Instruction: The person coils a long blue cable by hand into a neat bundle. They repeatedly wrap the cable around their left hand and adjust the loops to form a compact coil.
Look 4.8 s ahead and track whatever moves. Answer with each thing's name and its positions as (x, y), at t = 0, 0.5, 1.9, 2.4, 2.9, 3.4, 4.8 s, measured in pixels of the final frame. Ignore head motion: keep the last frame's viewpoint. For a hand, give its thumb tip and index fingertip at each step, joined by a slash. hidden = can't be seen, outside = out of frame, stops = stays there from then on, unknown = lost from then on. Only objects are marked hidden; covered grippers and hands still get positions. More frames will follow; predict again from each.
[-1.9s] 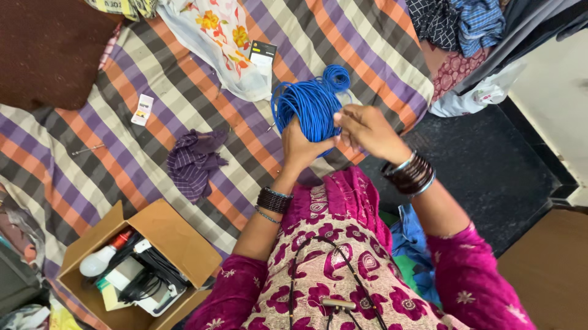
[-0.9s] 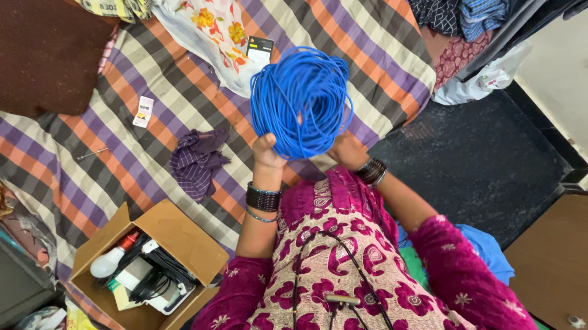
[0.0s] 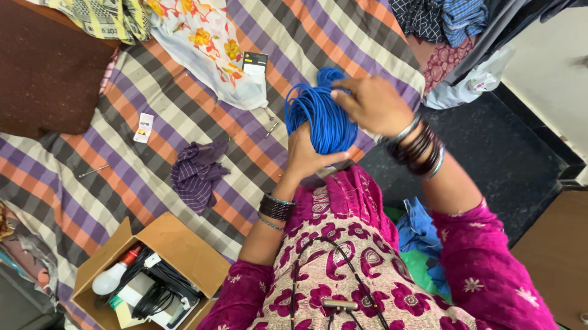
large blue cable coil: (322, 119) (300, 116) (307, 136) (296, 121) (277, 109) (307, 138) (286, 109)
left hand: (346, 153)/(325, 116) (333, 132)/(310, 117) (276, 164)/(286, 122) (309, 138)/(299, 110) (262, 127)/(270, 108) (291, 172)/(300, 120) (268, 131)/(275, 111)
right hand: (337, 95)/(337, 91) (331, 135)/(328, 114) (330, 109)/(339, 101) (337, 102)/(352, 97) (311, 164)/(312, 163) (328, 89)/(334, 82) (310, 160)/(307, 154)

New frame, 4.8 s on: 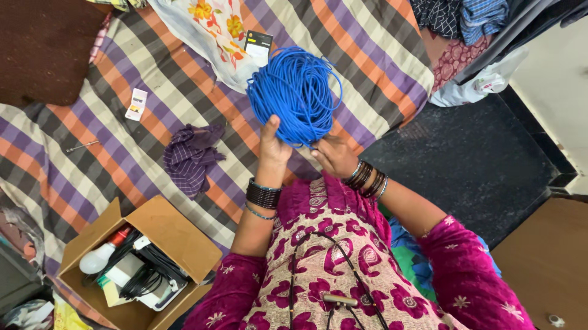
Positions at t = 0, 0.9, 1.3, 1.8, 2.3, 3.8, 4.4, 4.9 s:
large blue cable coil: (293, 96) (310, 111) (264, 99) (293, 128) (308, 110) (314, 106) (313, 91) (320, 60)
left hand: (273, 118)/(281, 97) (330, 137)/(317, 107) (254, 105)/(247, 90) (263, 160)/(273, 123) (325, 124)/(314, 101) (343, 137)/(327, 115) (336, 117)/(318, 99) (325, 66)/(315, 42)
right hand: (314, 152)/(312, 145) (326, 89)/(335, 86) (315, 162)/(314, 164) (333, 97)/(328, 94) (347, 84)/(350, 85) (348, 122)/(345, 99) (341, 137)/(357, 105) (340, 137)/(380, 102)

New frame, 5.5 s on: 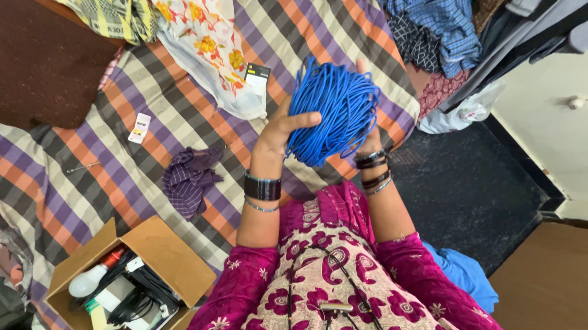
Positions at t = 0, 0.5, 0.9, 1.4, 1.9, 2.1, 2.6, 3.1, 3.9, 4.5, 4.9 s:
large blue cable coil: (333, 111) (347, 116) (347, 108) (375, 121) (365, 114) (361, 111) (367, 92) (377, 96) (365, 85) (406, 73) (429, 72)
left hand: (316, 117)/(326, 96) (320, 107)/(338, 94) (318, 114)/(326, 92) (349, 125)/(363, 111) (333, 107)/(348, 68) (325, 103)/(343, 80) (341, 111)/(333, 57) (381, 152)/(348, 54) (348, 113)/(316, 66) (397, 130)/(355, 60) (363, 137)/(356, 140)
right hand: (362, 119)/(360, 65) (376, 134)/(365, 91) (387, 130)/(362, 101) (362, 116)/(349, 102) (385, 115)/(367, 98) (381, 115)/(369, 101) (390, 107)/(374, 86) (396, 114)/(381, 89) (362, 135)/(357, 112) (404, 103)/(378, 81) (425, 104)/(403, 81)

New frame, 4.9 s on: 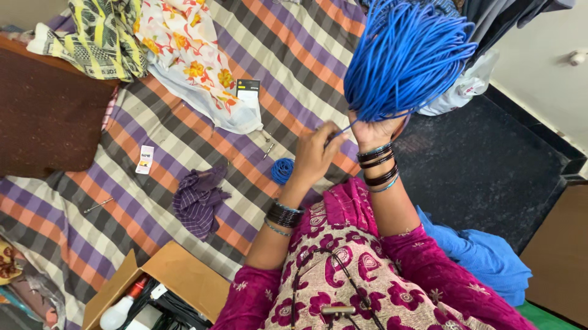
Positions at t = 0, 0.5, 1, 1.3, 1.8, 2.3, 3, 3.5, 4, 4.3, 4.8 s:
large blue cable coil: (406, 62) (402, 102) (335, 159) (313, 163) (312, 170) (317, 154) (334, 136) (336, 136) (330, 134) (337, 137) (324, 136)
left hand: (347, 138)/(341, 142) (319, 132)/(315, 141) (314, 118)/(312, 124) (312, 120)/(310, 123) (314, 123)/(316, 132) (327, 147)/(318, 130) (336, 169)/(323, 147) (335, 158)/(328, 127) (333, 154)/(322, 127) (340, 154)/(329, 127) (322, 153)/(314, 125)
right hand: (407, 94)/(382, 75) (377, 106)/(351, 90) (359, 151)/(340, 124) (339, 161)/(325, 133) (326, 168)/(314, 125) (324, 162)/(325, 128) (336, 152)/(342, 134) (337, 156)/(330, 139) (334, 160)/(329, 150) (343, 170)/(345, 164) (312, 168)/(341, 115)

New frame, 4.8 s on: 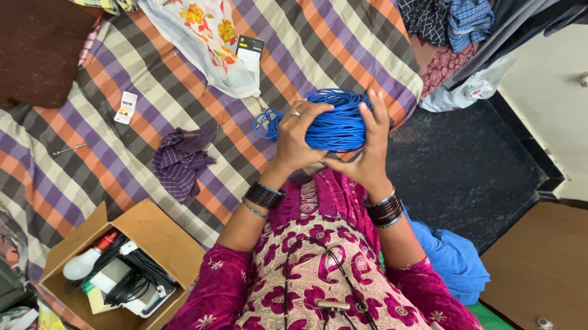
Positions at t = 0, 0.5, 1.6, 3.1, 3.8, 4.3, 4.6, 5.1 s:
large blue cable coil: (336, 120) (359, 130) (476, 93) (503, 92) (463, 115) (510, 104) (494, 88) (405, 93)
left hand: (329, 138)/(328, 107) (352, 155)/(361, 93) (264, 98)/(262, 112) (294, 87)/(299, 100) (236, 47)/(246, 61) (286, 98)/(287, 103) (335, 131)/(333, 137) (338, 51)/(367, 40)
right hand: (318, 153)/(362, 101) (352, 136)/(374, 106) (483, 111)/(482, 85) (504, 118)/(511, 88) (468, 132)/(507, 107) (519, 130)/(514, 98) (499, 110)/(491, 80) (419, 92)/(408, 72)

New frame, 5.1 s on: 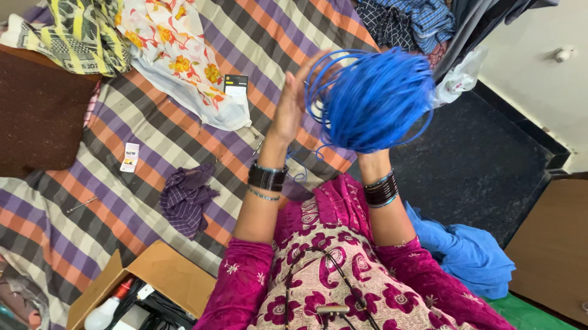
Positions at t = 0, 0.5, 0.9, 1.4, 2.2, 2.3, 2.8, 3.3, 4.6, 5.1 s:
large blue cable coil: (375, 101) (348, 99) (340, 112) (324, 111) (308, 102) (301, 100) (300, 126) (312, 147) (281, 119) (276, 94)
small blue cable coil: (272, 150) (272, 150) (272, 150) (272, 150) (272, 150) (272, 150) hidden hidden hidden (310, 166)
left hand: (294, 76)/(321, 62) (332, 111)/(327, 86) (300, 109)/(326, 101) (306, 130)/(323, 106) (292, 135)/(301, 101) (282, 133)/(294, 101) (279, 165)/(283, 122) (303, 175)/(307, 130) (293, 120)/(280, 104) (257, 95)/(266, 83)
right hand: (387, 97)/(373, 82) (380, 94)/(392, 72) (377, 116)/(371, 67) (345, 107)/(333, 63) (350, 150)/(359, 104) (327, 163)/(337, 129) (325, 105)/(325, 101) (324, 63)/(324, 62) (314, 159)/(316, 170) (316, 161)/(320, 169)

